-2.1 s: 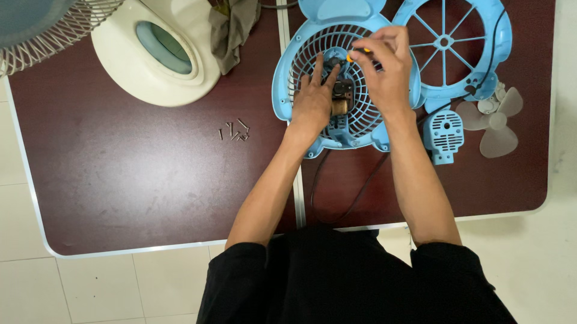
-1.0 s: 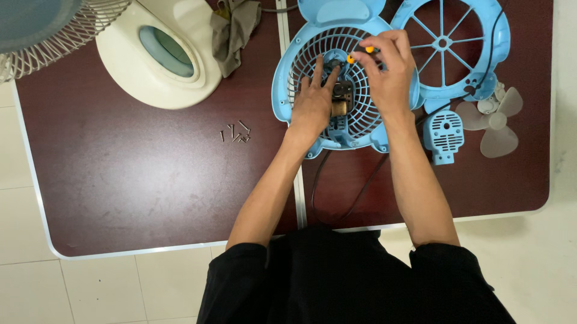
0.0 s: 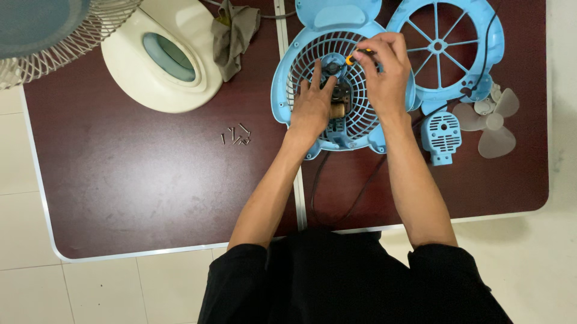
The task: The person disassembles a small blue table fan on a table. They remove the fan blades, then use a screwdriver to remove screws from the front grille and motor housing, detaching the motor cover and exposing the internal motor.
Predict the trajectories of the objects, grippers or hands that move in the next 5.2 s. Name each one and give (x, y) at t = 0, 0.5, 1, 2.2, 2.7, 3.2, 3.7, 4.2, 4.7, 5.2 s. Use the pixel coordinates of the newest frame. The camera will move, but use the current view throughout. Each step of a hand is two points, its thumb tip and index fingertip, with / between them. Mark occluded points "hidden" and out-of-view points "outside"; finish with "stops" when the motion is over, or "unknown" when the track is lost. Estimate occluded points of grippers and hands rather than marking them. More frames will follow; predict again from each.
black and orange screwdriver: (359, 56) (356, 55) (355, 50) (363, 47) (364, 44) (368, 41) (371, 45) (368, 45) stops
left hand: (321, 109)/(334, 77) (324, 109)/(334, 79) (336, 116)/(337, 83) (337, 109)/(333, 70) (337, 70)/(346, 60) (341, 72)/(344, 70) (347, 51)/(351, 50) (299, 71)/(302, 64) (246, 109)/(243, 105) (241, 108)/(237, 102)
right hand: (358, 53)/(360, 44) (358, 48)/(360, 39) (356, 46)/(358, 31) (363, 44)/(363, 26) (367, 42)/(368, 25) (374, 36)/(376, 20) (376, 40)/(380, 23) stops

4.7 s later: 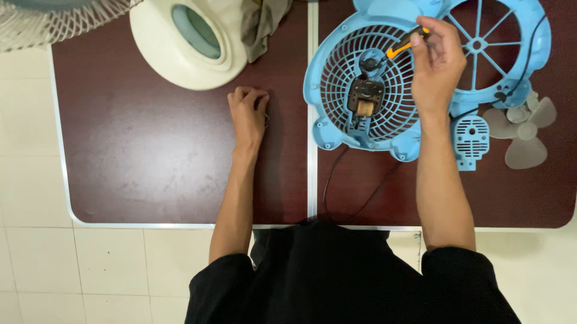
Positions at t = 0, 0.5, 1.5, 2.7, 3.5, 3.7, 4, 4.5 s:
black and orange screwdriver: (405, 44) (403, 47) (384, 49) (377, 49) (370, 56) (372, 50) (371, 55) (369, 56)
left hand: (266, 99)/(264, 94) (262, 98)/(259, 91) (381, 120)/(379, 95) (376, 126)/(377, 92) stops
right hand: (413, 38)/(422, 22) (412, 40)/(421, 23) (389, 50)/(397, 32) (376, 53)/(373, 39) (374, 56)/(367, 38) (371, 51)/(371, 33) (368, 53)/(372, 42) (368, 52)/(372, 41)

